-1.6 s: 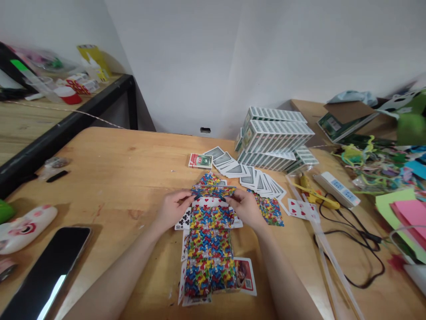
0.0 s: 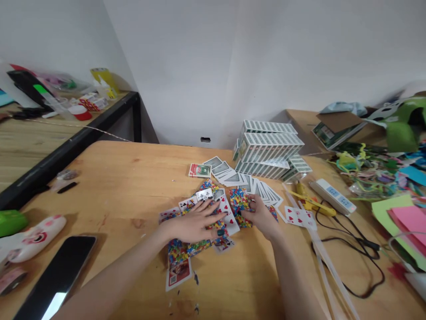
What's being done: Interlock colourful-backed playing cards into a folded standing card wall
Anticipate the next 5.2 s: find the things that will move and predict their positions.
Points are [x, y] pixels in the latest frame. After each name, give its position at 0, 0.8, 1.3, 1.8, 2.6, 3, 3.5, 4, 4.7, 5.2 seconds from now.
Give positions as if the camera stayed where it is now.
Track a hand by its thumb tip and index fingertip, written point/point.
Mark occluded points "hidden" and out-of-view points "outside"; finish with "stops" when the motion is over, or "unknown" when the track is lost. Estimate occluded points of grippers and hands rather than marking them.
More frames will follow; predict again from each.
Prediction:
colourful interlocked playing card wall: [208, 222] [209, 224] [207, 227] [210, 230] stops
left hand: [219, 236]/[226, 215] [221, 246]/[226, 225] [233, 260]/[228, 226] [245, 282]/[234, 227] [236, 282]/[235, 229] stops
right hand: [241, 212]/[244, 199] [243, 221]/[247, 212] [245, 220]/[250, 204] [250, 220]/[256, 204] stops

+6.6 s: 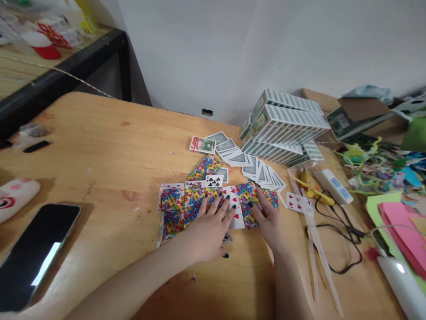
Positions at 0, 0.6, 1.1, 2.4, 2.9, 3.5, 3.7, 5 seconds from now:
left hand: [227, 254]/[237, 210] [228, 250]/[236, 212] [228, 249]/[236, 212] [236, 228]/[238, 210] [235, 226]/[233, 205] [229, 225]/[223, 194] [228, 224]/[224, 196] [207, 209]/[202, 201]
right hand: [253, 205]/[258, 188] [253, 203]/[256, 188] [253, 203]/[258, 186] [250, 212]/[258, 195] [249, 212]/[258, 195] [248, 210]/[257, 195] [247, 211]/[256, 195] [239, 200]/[239, 203]

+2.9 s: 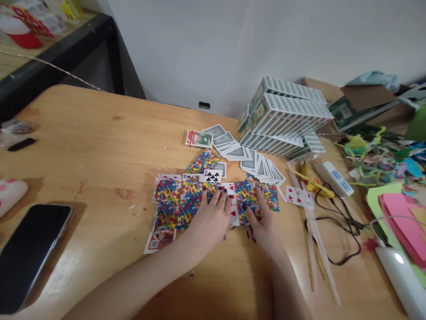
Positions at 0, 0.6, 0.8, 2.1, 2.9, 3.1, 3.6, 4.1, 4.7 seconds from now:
colourful interlocked playing card wall: [204, 205] [204, 205] [204, 205] [198, 206] stops
left hand: [233, 222]/[232, 200] [227, 221]/[221, 190] [226, 220]/[222, 192] [205, 206]/[199, 198] [206, 208]/[200, 197] stops
right hand: [248, 207]/[256, 190] [246, 206]/[256, 190] [245, 207]/[254, 190] [237, 195]/[237, 198] [234, 196]/[233, 202] [235, 194]/[234, 204] [232, 193]/[229, 202] stops

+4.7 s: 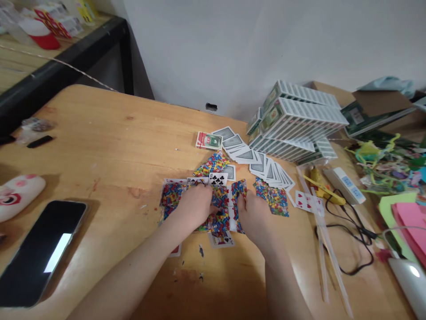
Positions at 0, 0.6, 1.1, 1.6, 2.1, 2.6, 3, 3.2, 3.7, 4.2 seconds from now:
right hand: [241, 197]/[239, 204] [242, 197]/[240, 204] [242, 197]/[240, 204] [241, 197]/[240, 203] [240, 197]/[240, 204] [241, 197]/[242, 207] [239, 187]/[241, 196] [238, 187]/[241, 199] [236, 187]/[237, 196] [235, 186]/[235, 196]

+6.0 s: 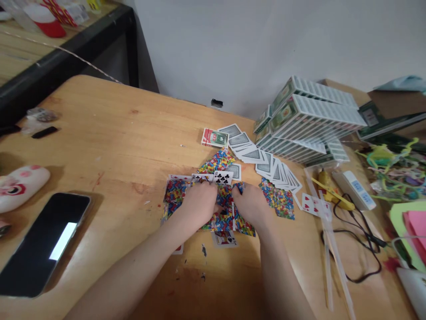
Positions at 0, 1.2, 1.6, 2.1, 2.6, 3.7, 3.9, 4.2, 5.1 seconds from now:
right hand: [237, 187]/[235, 194] [238, 189]/[243, 198] [239, 189]/[243, 198] [238, 189]/[241, 197] [243, 185]/[247, 200] [243, 199]/[246, 207] [241, 199]/[244, 205] [241, 199]/[243, 204] [239, 199]/[241, 202]

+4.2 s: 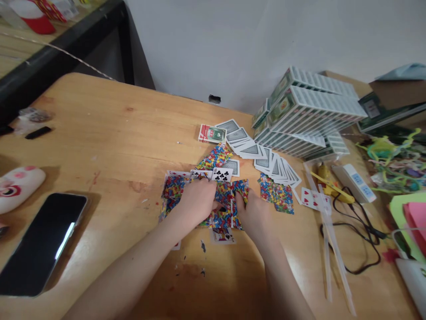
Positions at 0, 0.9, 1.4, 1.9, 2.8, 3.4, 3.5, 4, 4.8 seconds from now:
colourful interlocked playing card wall: [206, 203] [205, 203] [204, 203] [206, 204] [204, 203] [201, 204] [200, 205] [207, 203] [217, 225]
left hand: [217, 204]/[212, 195] [220, 204]/[213, 196] [218, 204]/[213, 197] [221, 206]/[213, 198] [219, 205]/[212, 196] [216, 205]/[212, 199] [216, 205]/[212, 198] [213, 197]/[211, 192] [203, 204]/[194, 201]
right hand: [239, 195]/[241, 200] [237, 195]/[240, 199] [234, 195]/[236, 200] [239, 216]/[239, 217] [239, 209]/[240, 216] [236, 204]/[234, 206] [233, 202]/[233, 206] [267, 207]/[250, 216] [250, 191]/[238, 186]

